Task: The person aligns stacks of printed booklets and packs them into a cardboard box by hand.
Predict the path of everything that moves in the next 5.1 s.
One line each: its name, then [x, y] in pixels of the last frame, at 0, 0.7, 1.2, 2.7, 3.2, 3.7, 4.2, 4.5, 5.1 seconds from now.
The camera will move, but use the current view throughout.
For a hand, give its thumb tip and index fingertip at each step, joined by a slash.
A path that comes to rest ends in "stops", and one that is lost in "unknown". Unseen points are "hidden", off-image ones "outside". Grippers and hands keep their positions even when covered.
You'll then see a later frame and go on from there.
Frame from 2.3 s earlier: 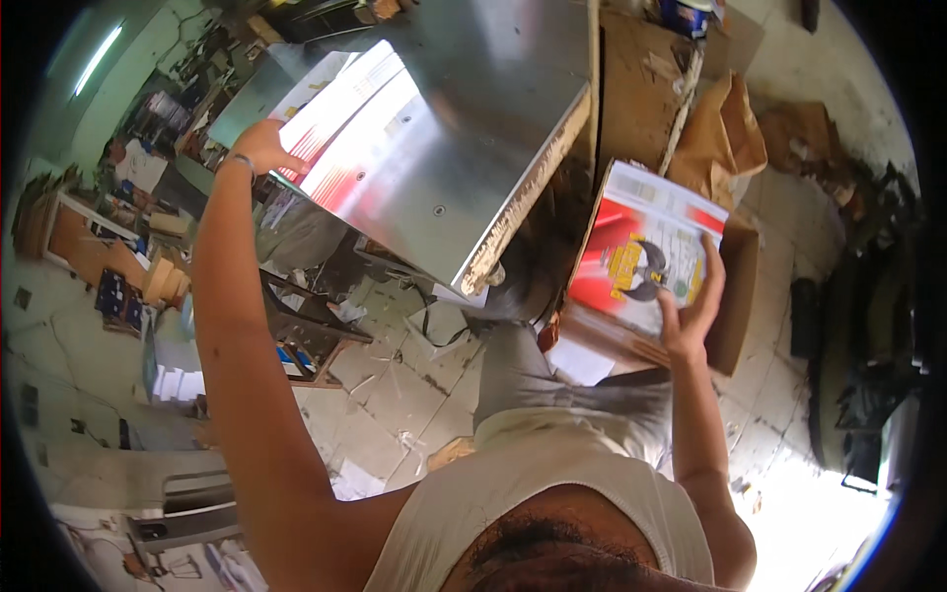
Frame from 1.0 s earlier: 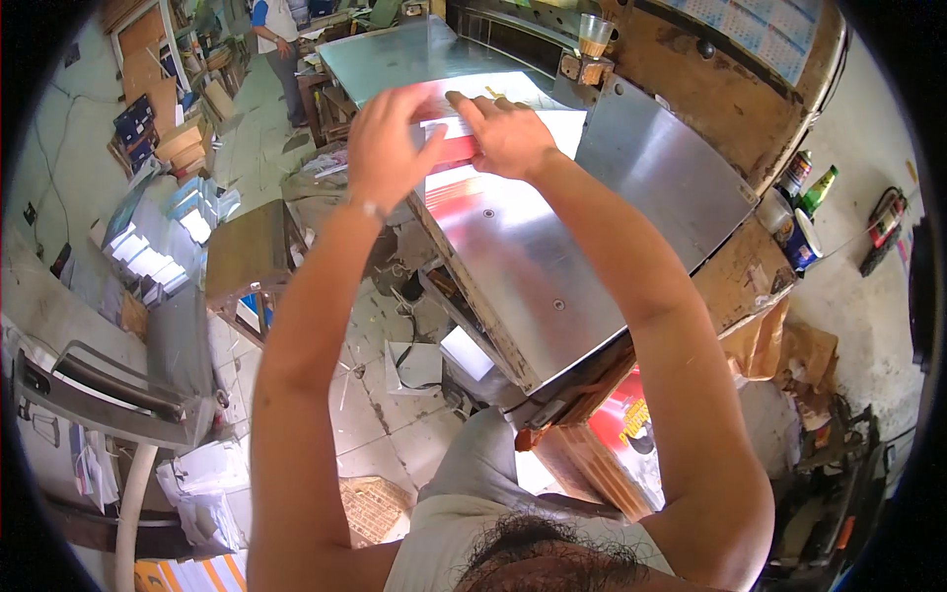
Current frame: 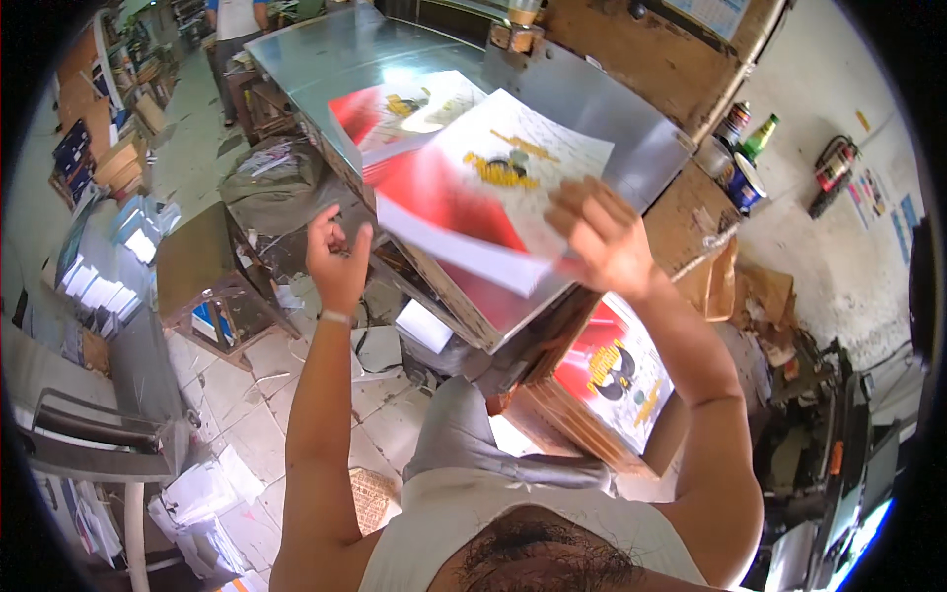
thick stack of red and white booklets: [488, 185] [555, 275] [516, 141] [651, 447] [667, 480] [673, 485] [676, 470] [685, 457] [697, 462]
left hand: [367, 229]/[336, 208] [461, 272]/[453, 218] [426, 103]/[429, 103] [631, 397]/[624, 404] [641, 454]/[640, 438] [661, 458]/[651, 441] [665, 449]/[663, 435] [660, 438]/[661, 431] [667, 453]/[667, 445]
right hand: [560, 257]/[552, 218] [626, 361]/[650, 273] [571, 162]/[610, 116] [672, 485]/[687, 457] [681, 516]/[690, 494] [681, 513]/[661, 502] [689, 497]/[674, 489] [705, 477]/[698, 468] [718, 492]/[723, 469]

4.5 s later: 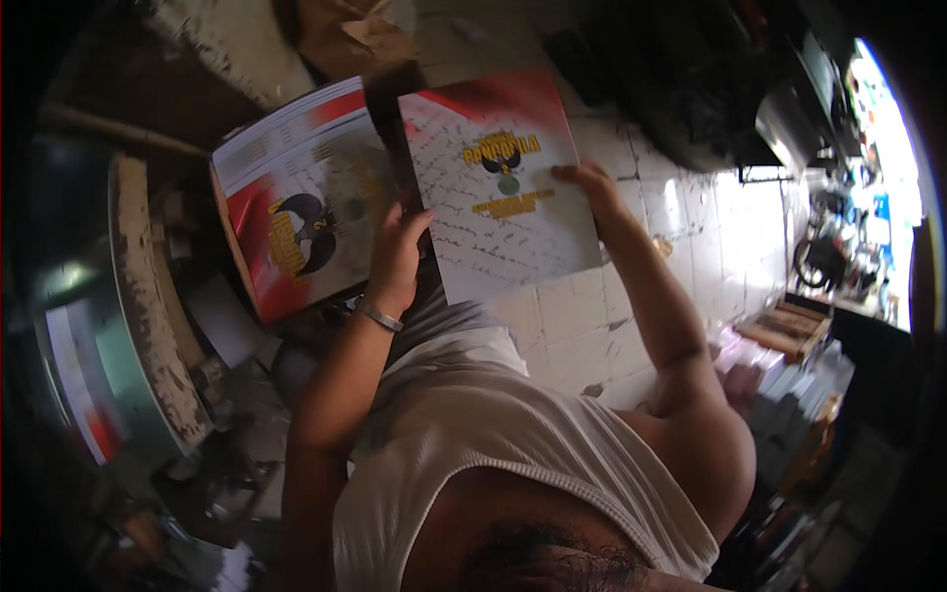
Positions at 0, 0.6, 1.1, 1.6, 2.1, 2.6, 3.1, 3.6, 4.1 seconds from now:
thick stack of red and white booklets: [500, 181] [512, 190] [496, 256] [484, 242] [486, 242] [495, 176] [468, 135] [455, 130] [419, 142]
left hand: [430, 215]/[433, 192] [446, 236]/[449, 209] [374, 207]/[413, 181] [371, 206]/[425, 186] [389, 247]/[408, 226] [379, 197]/[377, 172] [433, 206]/[423, 166] [434, 215]/[430, 177] [432, 212]/[409, 167]
right hand: [558, 172]/[545, 159] [585, 202]/[570, 148] [594, 207]/[603, 154] [590, 226]/[591, 231] [644, 228]/[553, 196] [583, 175]/[551, 141] [524, 93]/[508, 101] [476, 100]/[482, 89] [425, 150]/[463, 98]

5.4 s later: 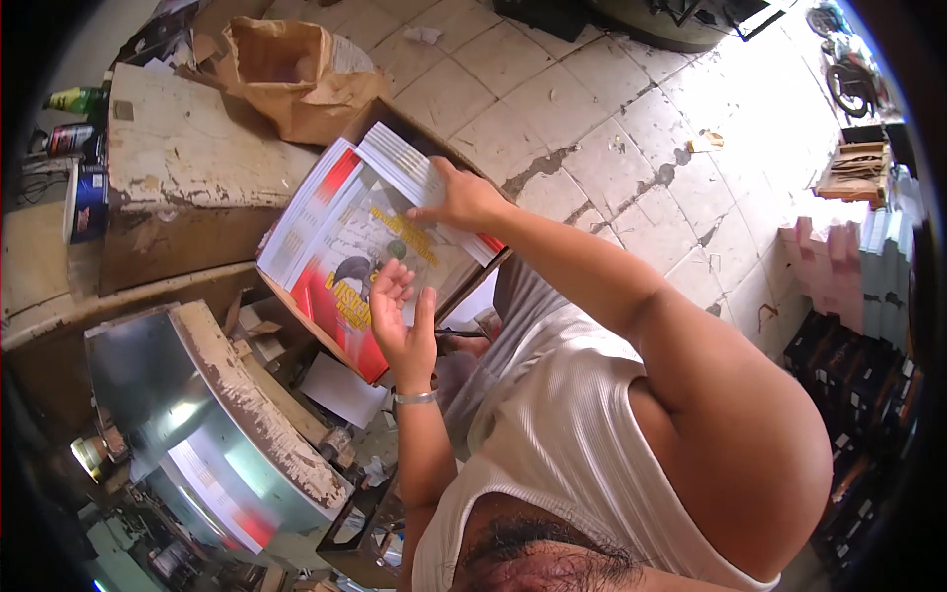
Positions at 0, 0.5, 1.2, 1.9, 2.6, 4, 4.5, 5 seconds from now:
left hand: [428, 290]/[395, 264] [418, 358]/[386, 342] [357, 340]/[329, 347] [380, 334]/[372, 326] [414, 444]/[408, 427] [276, 521]/[248, 525] [225, 488]/[210, 494] [212, 491]/[191, 491]
right hand: [412, 216]/[443, 165] [417, 141]/[412, 170] [438, 109]/[434, 137] [445, 120]/[442, 150] [427, 118]/[421, 149] [543, 112]/[519, 111] [590, 139]/[578, 132] [589, 145]/[579, 133]

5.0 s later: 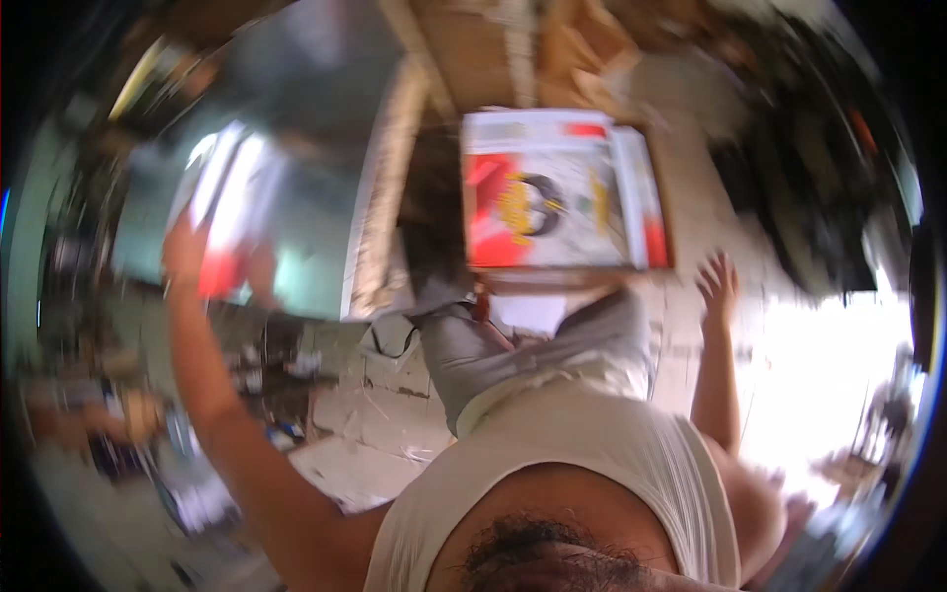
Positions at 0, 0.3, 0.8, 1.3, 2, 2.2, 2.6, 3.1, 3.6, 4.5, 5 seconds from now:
thin stack of red and white booklets: hidden hidden hidden hidden hidden hidden hidden hidden hidden [367, 329] [541, 290]
loose stack of red and white booklets: [203, 200] [144, 200] [252, 77] [530, 248] [387, 213] [365, 206] [354, 197] [306, 182] [289, 147] [433, 262] [351, 217]
left hand: [208, 219]/[188, 200] [117, 224]/[103, 208] [102, 198]/[97, 152] [467, 261]/[475, 247] [326, 242]/[327, 229] [317, 242]/[284, 224] [303, 232]/[296, 220] [258, 217]/[260, 207] [368, 176]/[372, 153] [455, 250]/[472, 261] [485, 291]/[473, 264]
right hand: [725, 262]/[719, 254] [733, 254]/[727, 244] [640, 272]/[653, 204] [609, 304]/[614, 256] [485, 262]/[470, 213] [430, 235]/[435, 198] [409, 240]/[429, 199] [333, 208]/[363, 162] [471, 284]/[399, 118] [551, 343]/[521, 310] [610, 306]/[585, 290]

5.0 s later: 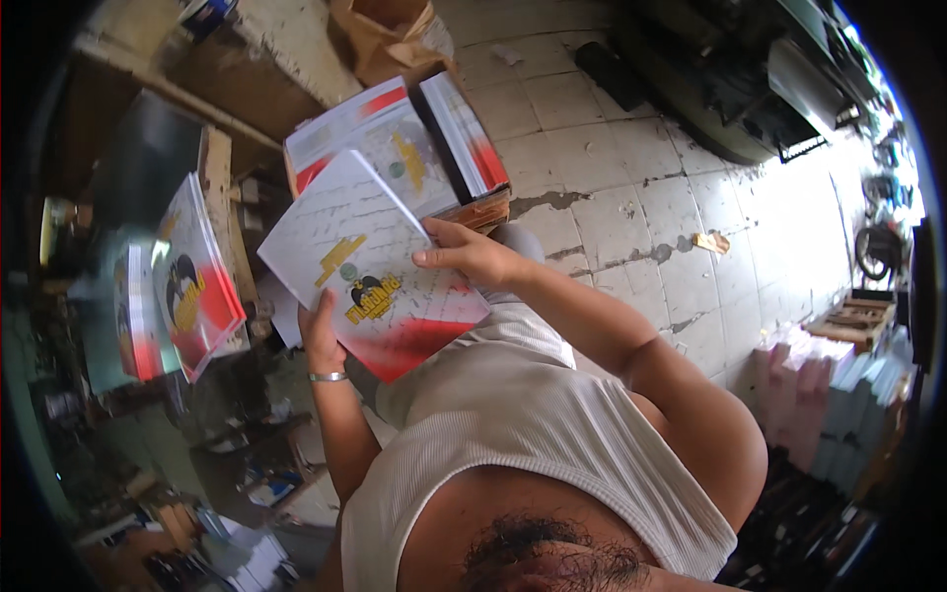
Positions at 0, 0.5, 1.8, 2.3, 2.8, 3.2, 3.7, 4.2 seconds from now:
thick stack of red and white booklets: [463, 133] [463, 133] [445, 134] [442, 130] [448, 131] [446, 131] [440, 124] [441, 133]
thin stack of red and white booklets: [370, 269] [378, 220] [491, 99] [480, 78] [439, 84] [435, 91] [447, 107] [452, 116]
left hand: [329, 290]/[321, 269] [318, 250]/[337, 229] [486, 192]/[478, 157] [487, 193]/[485, 160] [497, 182]/[492, 152] [491, 181]/[488, 155] [488, 179]/[483, 145] [449, 189]/[442, 167]
right hand: [413, 259]/[406, 252] [457, 243]/[450, 204] [577, 89]/[557, 73] [537, 64]/[536, 47] [483, 60]/[486, 43] [477, 77]/[481, 56] [477, 131]/[482, 101] [472, 132]/[486, 117]

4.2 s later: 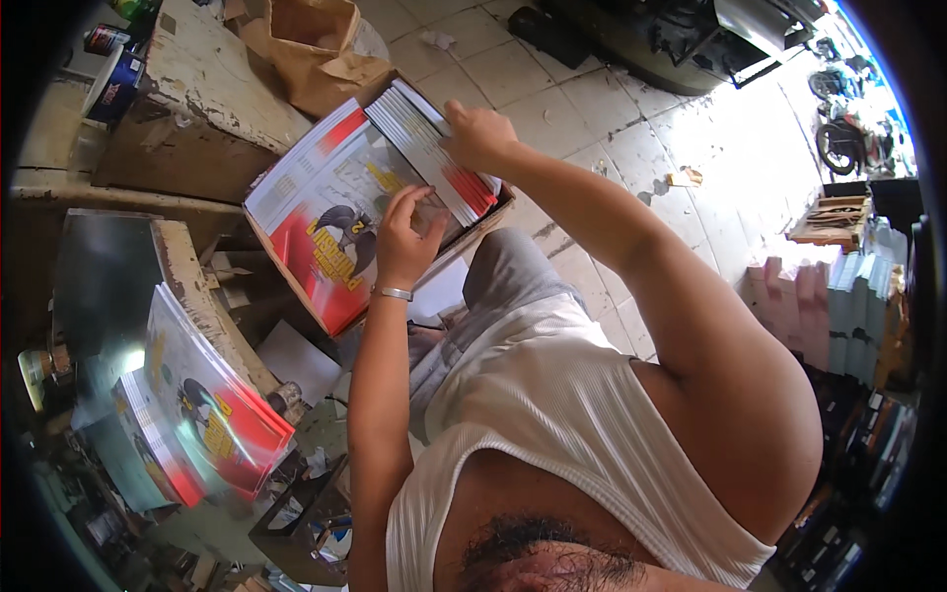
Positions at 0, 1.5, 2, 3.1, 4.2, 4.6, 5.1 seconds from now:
thin stack of red and white booklets: [447, 142] [425, 143] stops
loose stack of red and white booklets: [212, 392] [212, 392] [212, 392] [268, 400] [120, 438] [154, 419] [274, 472]
short stack of red and white booklets: [154, 440] [154, 440] [154, 440] [154, 440] [154, 440] [175, 429] [331, 485]
left hand: [446, 212]/[429, 190] [427, 367]/[405, 357] [294, 475]/[272, 490] [257, 497]/[262, 454] [167, 529]/[167, 518] [187, 491]/[182, 477] [342, 539]/[311, 544]
right hand: [446, 142]/[455, 121] [411, 180]/[414, 116] [421, 205]/[413, 144] [294, 317]/[282, 336] [85, 401]/[85, 400] [127, 392]/[129, 370] [280, 432]/[237, 387]

